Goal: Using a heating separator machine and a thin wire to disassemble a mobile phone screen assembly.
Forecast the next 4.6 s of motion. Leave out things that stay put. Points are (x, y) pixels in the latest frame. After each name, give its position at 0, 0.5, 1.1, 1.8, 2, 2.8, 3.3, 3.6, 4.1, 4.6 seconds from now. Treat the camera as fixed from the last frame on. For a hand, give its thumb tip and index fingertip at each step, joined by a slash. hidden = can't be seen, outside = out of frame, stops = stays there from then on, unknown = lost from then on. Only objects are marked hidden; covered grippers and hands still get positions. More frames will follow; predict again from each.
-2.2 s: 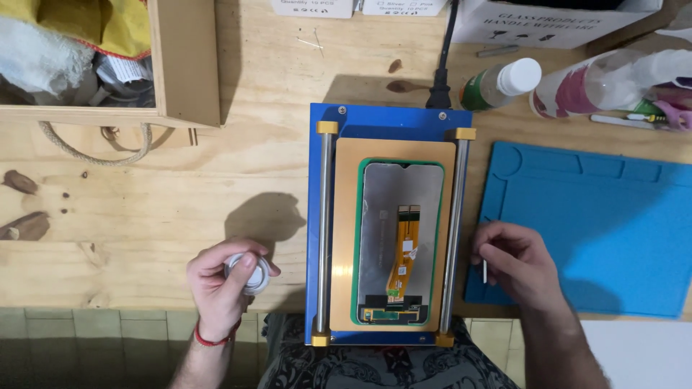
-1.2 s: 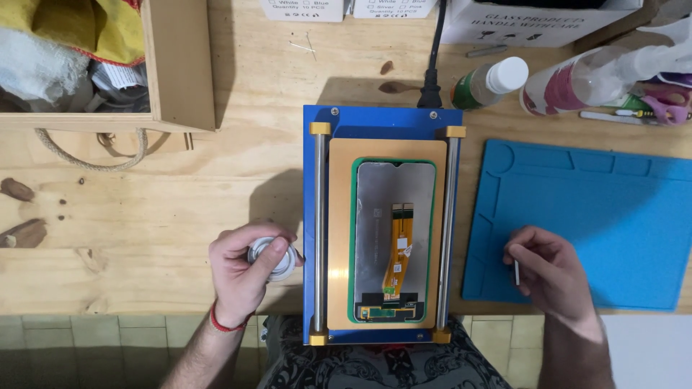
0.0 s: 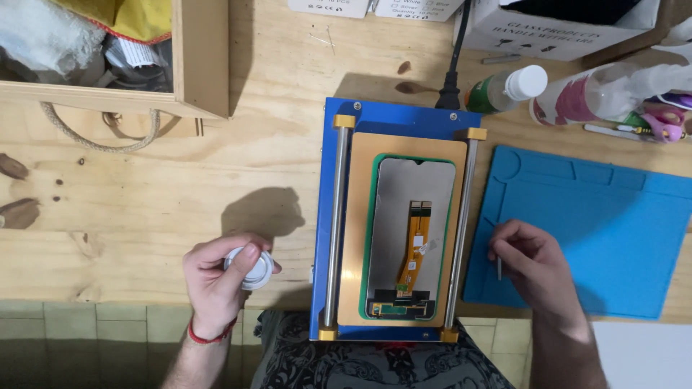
white wire spool: (249, 267) (227, 271) (240, 259) (272, 253) (280, 253) (277, 264) (260, 272) (247, 278) (223, 285) (235, 273)
small metal rod wire handle: (500, 268) (492, 267) (492, 271) (510, 277) (513, 279) (513, 272) (506, 269) (502, 268) (486, 270) (486, 269)
left hand: (255, 248)/(266, 252) (231, 251)/(241, 252) (244, 241)/(257, 241) (281, 233)/(288, 236) (291, 237)/(296, 234) (287, 246)/(293, 250) (269, 255)/(277, 256) (256, 257)/(264, 260) (228, 265)/(238, 266) (238, 254)/(247, 252)
right hand: (497, 242)/(495, 250) (490, 245)/(487, 251) (488, 248)/(485, 253) (508, 252)/(503, 258) (513, 256)/(507, 260) (516, 248)/(510, 253) (508, 247)/(502, 252) (502, 243)/(497, 249) (484, 249)/(480, 252) (483, 248)/(475, 251)

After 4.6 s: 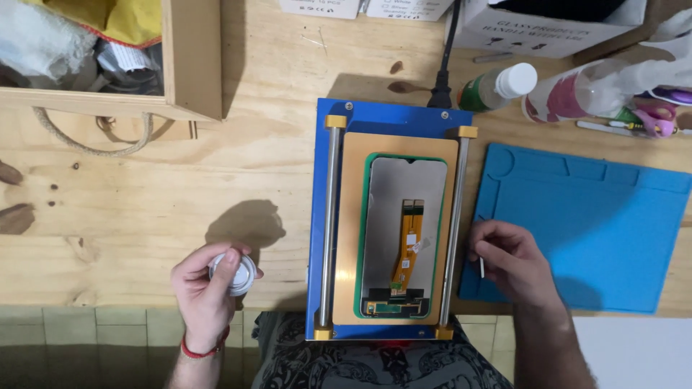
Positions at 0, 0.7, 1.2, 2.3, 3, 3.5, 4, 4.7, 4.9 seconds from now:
white wire spool: (232, 273) (265, 263) (283, 260) (254, 274) (215, 284) (216, 274) (238, 266) (267, 262) (277, 260)
small metal rod wire handle: (482, 266) (501, 273) (513, 284) (495, 272) (485, 280) (484, 290) (488, 288) (506, 290) (510, 293)
left hand: (235, 254)/(244, 253) (272, 245)/(280, 247) (293, 245)/(301, 242) (260, 254)/(269, 255) (214, 267)/(221, 262) (214, 255)/(224, 255) (238, 247)/(248, 246) (272, 243)/(279, 242) (283, 241)/(290, 239)
right hand: (479, 244)/(472, 248) (497, 246)/(490, 253) (510, 259)/(503, 265) (491, 247)/(485, 255) (479, 258)/(474, 263) (477, 268)/(473, 274) (482, 265)/(478, 272) (501, 266)/(496, 272) (504, 268)/(498, 274)

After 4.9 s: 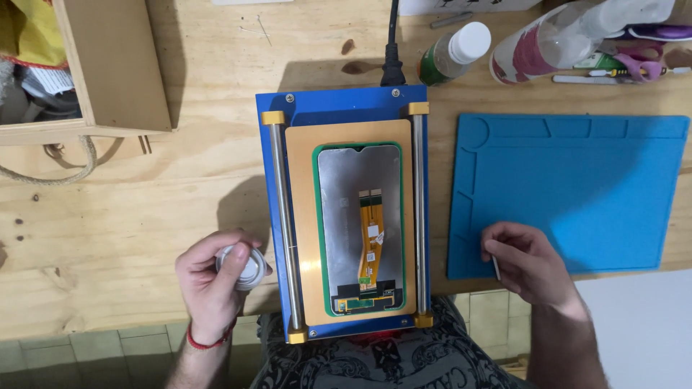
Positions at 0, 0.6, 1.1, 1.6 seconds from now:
white wire spool: (241, 267) (246, 271) (233, 283) (209, 298)
small metal rod wire handle: (496, 268) (498, 261) (491, 255) (479, 250)
left hand: (245, 247)/(253, 244) (251, 250)/(259, 251) (238, 263)/(250, 263) (211, 280)/(222, 278)
right hand: (488, 243)/(483, 250) (496, 238)/(490, 243) (489, 232)/(483, 237) (475, 225)/(471, 233)

